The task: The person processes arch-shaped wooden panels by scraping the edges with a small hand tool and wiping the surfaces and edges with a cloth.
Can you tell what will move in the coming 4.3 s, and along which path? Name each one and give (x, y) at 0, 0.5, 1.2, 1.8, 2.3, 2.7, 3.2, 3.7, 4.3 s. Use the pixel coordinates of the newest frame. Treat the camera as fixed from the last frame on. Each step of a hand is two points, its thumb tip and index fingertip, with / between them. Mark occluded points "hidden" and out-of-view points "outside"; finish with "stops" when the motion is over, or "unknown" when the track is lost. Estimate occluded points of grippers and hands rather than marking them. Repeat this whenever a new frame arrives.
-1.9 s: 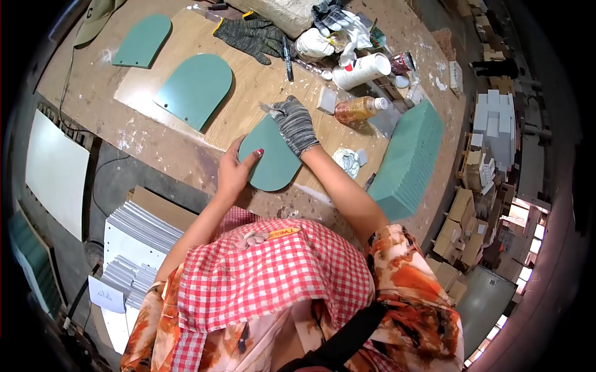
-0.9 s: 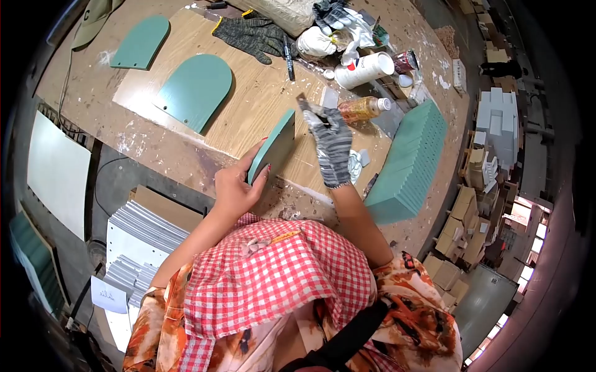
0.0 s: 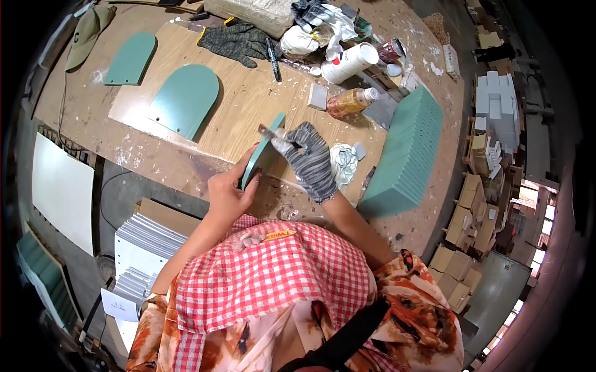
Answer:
green arch-shaped wooden panel: (264, 151) (254, 152) (269, 179) (305, 180) (308, 174) (296, 174) (283, 178) (290, 179) (297, 181)
thin metal scraper blade: (267, 133) (301, 124) hidden hidden hidden (333, 154) stops
gray sandpaper piece: hidden hidden hidden (442, 195) (418, 187) (444, 191) (313, 144) (331, 147) (439, 215)
left hand: (255, 176)/(253, 150) (246, 167)/(237, 142) (243, 172)/(252, 149) (282, 171)/(292, 152) (284, 162)/(297, 149) (274, 163)/(286, 150) (271, 172)/(282, 153) (263, 179)/(282, 157) (261, 172)/(283, 154)
right hand: (279, 143)/(281, 136) (307, 133)/(308, 131) (282, 134)/(283, 139) (326, 149)/(323, 133) (425, 179)/(434, 179) (439, 187)/(443, 188) (309, 158)/(330, 136) (345, 164)/(354, 142) (432, 212)/(446, 218)

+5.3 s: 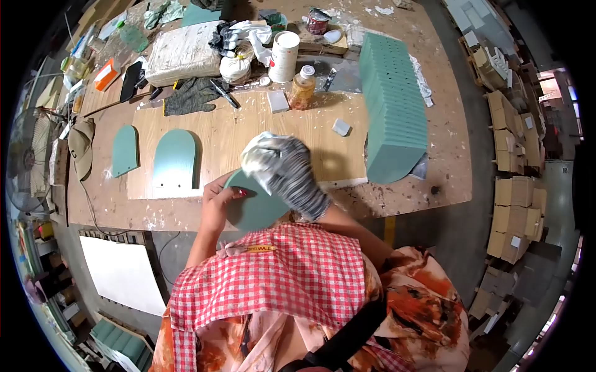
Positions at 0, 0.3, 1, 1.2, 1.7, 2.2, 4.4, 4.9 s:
green arch-shaped wooden panel: (256, 202) (262, 198) (253, 200) (262, 189) (254, 187) (255, 185) (239, 155) (248, 167)
crumpled white wiping cloth: (262, 156) (274, 158) (264, 152) (284, 139) (325, 145) (325, 145) (329, 139) (242, 135)
small gray sanding sponge: (341, 127) (341, 127) (341, 127) (341, 127) (344, 121) (276, 126) (348, 110) (348, 110)
left hand: (234, 190)/(244, 174) (235, 204)/(250, 181) (242, 208)/(247, 179) (237, 211)/(244, 181) (212, 198)/(226, 170) (222, 196)/(234, 170) (201, 164)/(207, 159) (220, 159)/(236, 150)
right hand: (263, 171)/(257, 159) (275, 157)/(272, 146) (257, 170)/(254, 155) (289, 141)/(283, 133) (341, 129)/(345, 120) (286, 146)/(285, 121) (327, 144)/(332, 133) (238, 147)/(234, 131)

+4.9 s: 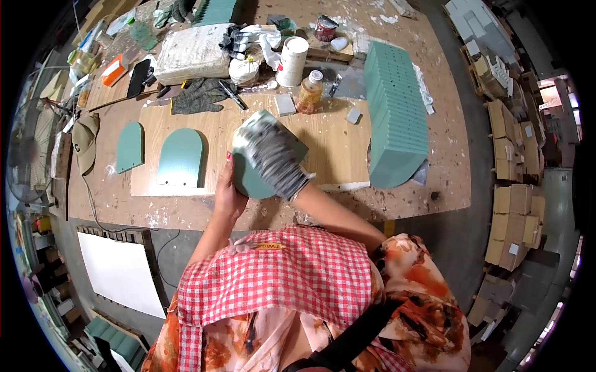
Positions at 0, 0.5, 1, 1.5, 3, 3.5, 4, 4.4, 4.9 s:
green arch-shaped wooden panel: (256, 167) (251, 143) (259, 149) (272, 161) (243, 137) (222, 176) (222, 174) (225, 169) (224, 169)
thin metal scraper blade: (297, 152) (297, 152) (297, 152) (297, 152) (297, 152) (297, 152) (286, 150) (285, 150) (288, 154)
crumpled white wiping cloth: (251, 135) (244, 168) (301, 128) (298, 115) (333, 159) stops
left hand: (228, 158)/(244, 150) (205, 156)/(228, 146) (212, 157)/(246, 147) (245, 161)/(257, 156) (250, 184)/(244, 166) (212, 210)/(217, 200) (206, 191)/(206, 180) (205, 188)/(203, 176) (200, 191)/(198, 177)
right hand: (247, 146)/(243, 131) (246, 183)/(234, 168) (300, 137)/(304, 113) (299, 123)/(295, 101) (270, 166)/(269, 161) (253, 189)/(250, 184) (297, 155)/(297, 143) (297, 159)/(301, 151) (300, 153)/(295, 146)

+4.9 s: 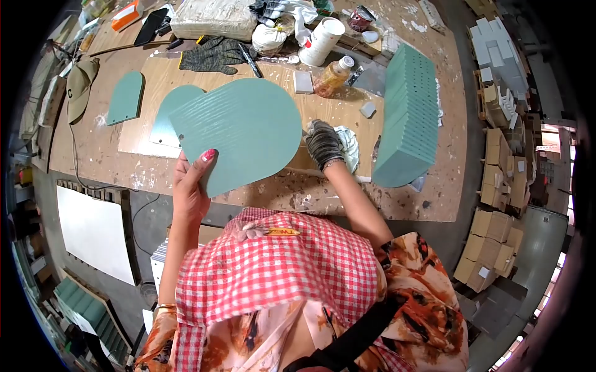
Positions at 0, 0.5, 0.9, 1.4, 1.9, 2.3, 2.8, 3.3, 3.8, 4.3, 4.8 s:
green arch-shaped wooden panel: (237, 136) (237, 137) (240, 138) (249, 131) (252, 128) (255, 126) (255, 125) stops
thin metal scraper blade: (304, 133) (298, 128) (296, 128) (275, 106) (280, 116) (283, 119) (276, 137) (274, 143) (278, 106) (284, 123) (288, 117)
left hand: (206, 156)/(205, 139) (220, 145)/(220, 136) (224, 155)/(212, 148) (253, 162)/(251, 115) (255, 160)/(253, 112) (253, 153)/(247, 108) (253, 151)/(246, 105) (254, 149)/(245, 103) unknown
right hand: (311, 135)/(307, 127) (308, 137)/(310, 127) (305, 137)/(305, 131) (287, 113)/(288, 109) (294, 121)/(289, 117) (296, 127)/(292, 123) (291, 141)/(286, 136) (288, 146)/(284, 140) (288, 109)/(288, 105) (295, 128)/(290, 124) (296, 126)/(293, 122)

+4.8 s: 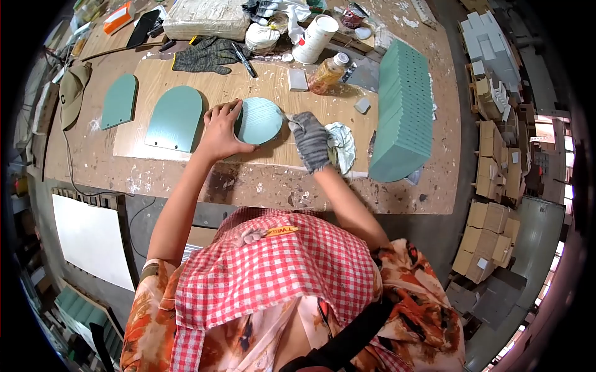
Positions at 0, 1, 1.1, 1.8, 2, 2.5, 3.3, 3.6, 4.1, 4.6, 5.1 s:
green arch-shaped wooden panel: (253, 122) (251, 119) (251, 120) (253, 125) (254, 125) (252, 120) (264, 144) (264, 138) (275, 104) (287, 103) (289, 98)
thin metal scraper blade: (284, 115) (278, 126) (273, 134) (298, 163) (298, 163) hidden hidden hidden hidden hidden hidden
crumpled white wiping cloth: (340, 146) (340, 146) (340, 146) (323, 133) (288, 116) (293, 141) (327, 115) (345, 114) (359, 98) (314, 13) (338, 21)
left hand: (252, 148)/(240, 102) (254, 145)/(236, 99) (254, 145)/(237, 99) (254, 157)/(241, 105) (251, 159)/(240, 104) (251, 152)/(238, 93) (236, 127)/(237, 121) (234, 123)/(237, 117) (229, 88)/(244, 89) (266, 84)/(270, 70) (246, 85)/(256, 74)
right hand: (292, 124)/(288, 121) (285, 135)/(283, 130) (280, 141)/(279, 137) (315, 132)/(315, 123) (281, 118)/(281, 113) (294, 136)/(293, 131) (323, 113)/(319, 106) (344, 113)/(338, 98) (344, 120)/(347, 103) (297, 63)/(288, 41) (340, 59)/(331, 48)

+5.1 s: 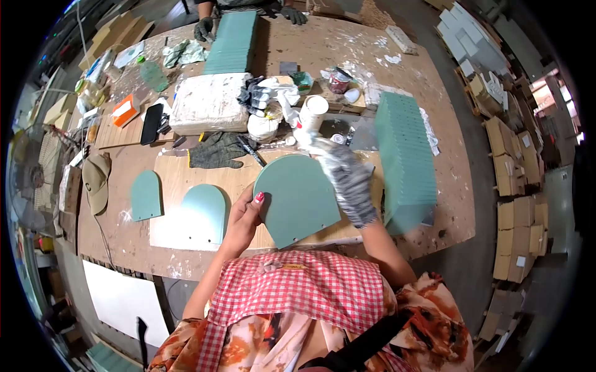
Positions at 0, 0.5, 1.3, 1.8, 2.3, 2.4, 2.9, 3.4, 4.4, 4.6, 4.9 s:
green arch-shaped wooden panel: (296, 200) (297, 203) (297, 201) (280, 188) (308, 228) (310, 231) (314, 219) (264, 240) (272, 233) stops
crumpled white wiping cloth: (317, 149) (349, 185) (343, 149) (327, 222) (353, 225) (355, 229) (355, 236) (355, 212) (367, 213) stops
left hand: (258, 198)/(265, 181) (250, 187)/(267, 177) (255, 180)/(266, 172) (235, 171)/(247, 169) (263, 201)/(288, 200) (265, 209)/(288, 208) (261, 235)/(284, 224) (241, 220)/(241, 222) (267, 206)/(255, 206) (262, 210)/(257, 204) (286, 246)/(286, 237)
right hand: (330, 161)/(321, 147) (351, 182)/(347, 165) (349, 163)/(346, 149) (326, 220)/(324, 211) (343, 218)/(339, 206) (345, 221)/(340, 208) (346, 221)/(342, 214) (348, 208)/(353, 194) (327, 251)/(327, 242) stops

